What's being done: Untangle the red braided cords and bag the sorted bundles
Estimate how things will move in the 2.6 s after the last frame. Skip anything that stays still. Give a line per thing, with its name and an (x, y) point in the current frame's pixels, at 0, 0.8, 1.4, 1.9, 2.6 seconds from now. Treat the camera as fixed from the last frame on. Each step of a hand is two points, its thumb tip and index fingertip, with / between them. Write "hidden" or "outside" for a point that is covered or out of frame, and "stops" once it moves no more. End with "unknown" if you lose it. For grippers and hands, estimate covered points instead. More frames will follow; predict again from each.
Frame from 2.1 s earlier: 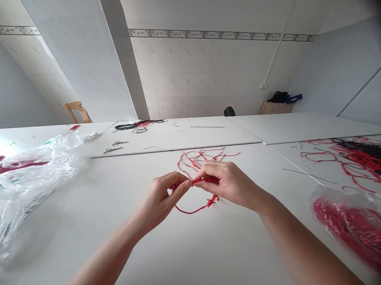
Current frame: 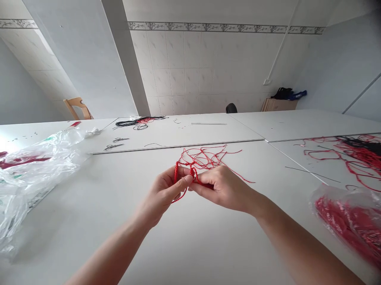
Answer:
right hand: (190, 186)/(213, 194) (196, 172)/(202, 182) (197, 171)/(205, 181) (196, 175)/(203, 183) (195, 176)/(200, 185)

